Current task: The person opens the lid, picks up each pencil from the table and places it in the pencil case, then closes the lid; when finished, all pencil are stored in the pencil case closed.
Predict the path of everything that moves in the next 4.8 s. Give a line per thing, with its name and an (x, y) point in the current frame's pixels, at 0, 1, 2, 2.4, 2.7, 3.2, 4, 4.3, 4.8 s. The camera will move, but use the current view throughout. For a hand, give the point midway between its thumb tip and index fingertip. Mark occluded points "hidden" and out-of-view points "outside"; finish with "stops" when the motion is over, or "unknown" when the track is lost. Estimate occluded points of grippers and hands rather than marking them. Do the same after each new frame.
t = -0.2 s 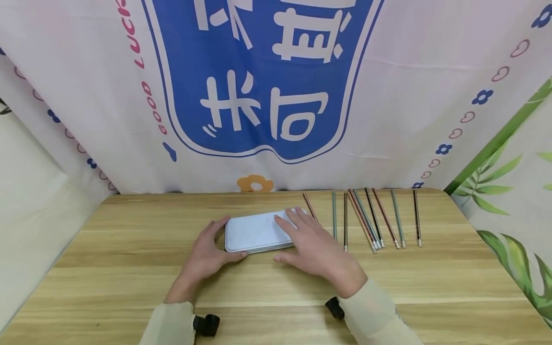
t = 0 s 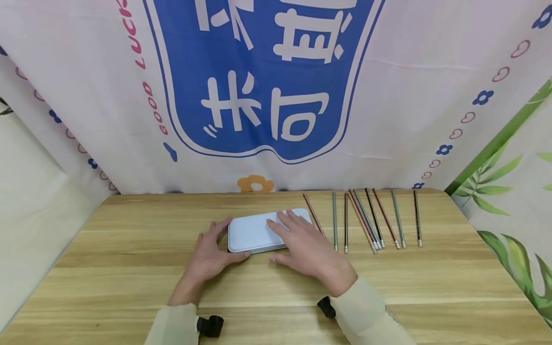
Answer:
light blue pencil case: (267, 232) (268, 232) (270, 230) (267, 231) (268, 232) (270, 231) (269, 227) (268, 220) (268, 218)
right hand: (262, 238) (264, 238) (255, 235) (263, 237) (285, 227) (291, 225) (289, 207) (292, 200) (292, 196)

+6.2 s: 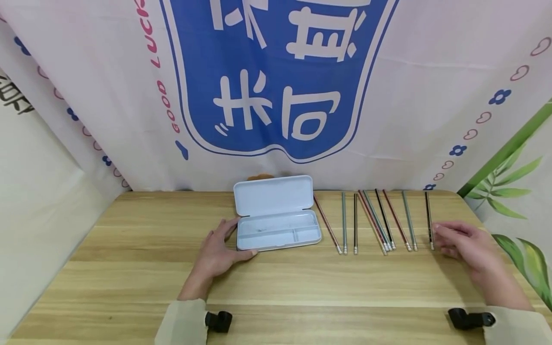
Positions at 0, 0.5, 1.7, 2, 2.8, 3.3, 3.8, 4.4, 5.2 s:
black pencil: (429, 220) (429, 220) (428, 225) (429, 225) (423, 210) (395, 209) (372, 215) (315, 216) (286, 219)
right hand: (424, 226) (424, 233) (423, 244) (423, 245) (422, 236) (405, 230) (386, 228) (338, 218) (310, 217)

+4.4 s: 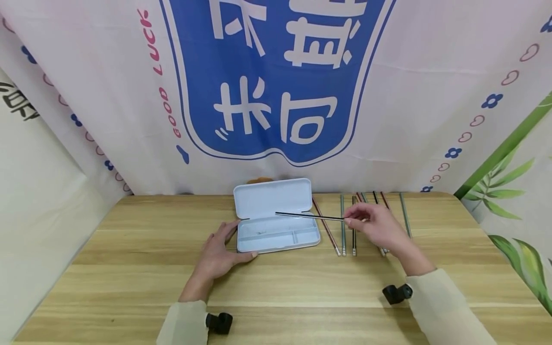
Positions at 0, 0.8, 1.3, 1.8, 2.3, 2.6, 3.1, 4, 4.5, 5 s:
black pencil: (312, 217) (285, 220) (280, 225) (278, 229) (274, 231) (273, 232) (274, 233) hidden hidden hidden
right hand: (337, 219) (309, 219) (302, 218) (298, 219) (294, 225) (294, 226) (295, 227) (313, 221) (377, 226) (406, 236)

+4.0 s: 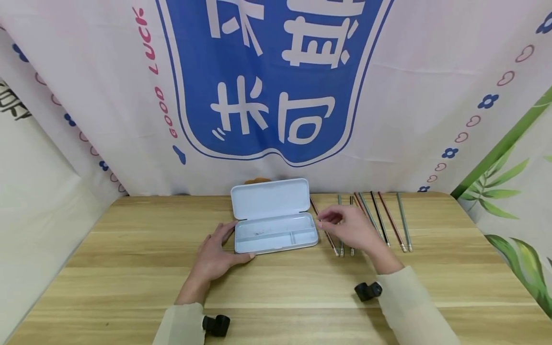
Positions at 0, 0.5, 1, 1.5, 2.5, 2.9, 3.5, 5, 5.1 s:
teal pencil: (404, 221) (404, 221) (404, 221) (404, 221) (413, 226) (411, 226) (416, 224) (391, 208) (388, 210)
right hand: (311, 221) (375, 226) (403, 236) (401, 237) (408, 248) (408, 247) (415, 241) (400, 229) (397, 230)

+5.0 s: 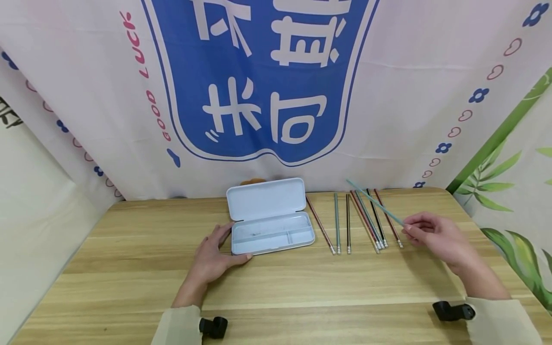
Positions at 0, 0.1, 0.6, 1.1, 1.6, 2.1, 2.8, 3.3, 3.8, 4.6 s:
teal pencil: (378, 204) (374, 206) (349, 217) (303, 218) (279, 223) (270, 231) stops
right hand: (395, 225) (392, 227) (370, 229) (328, 220) (302, 217) (291, 220) (289, 223) (289, 223) (289, 223) (292, 214)

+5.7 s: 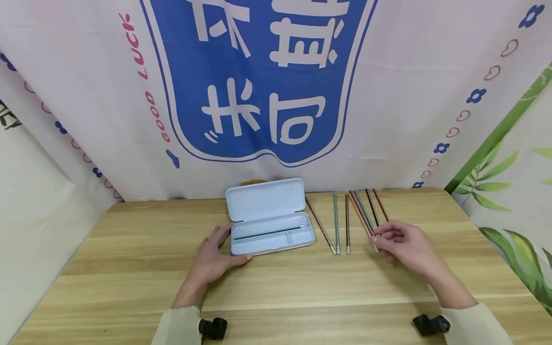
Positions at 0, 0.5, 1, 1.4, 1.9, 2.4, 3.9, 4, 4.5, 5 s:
red pencil: (382, 208) (382, 208) (382, 208) (388, 216) (386, 217) (387, 217) (395, 210) (394, 209) (384, 210) (345, 218)
right hand: (365, 236) (390, 239) (393, 238) (389, 239) (390, 242) (391, 242) (400, 234) (401, 233) (394, 235) (364, 239)

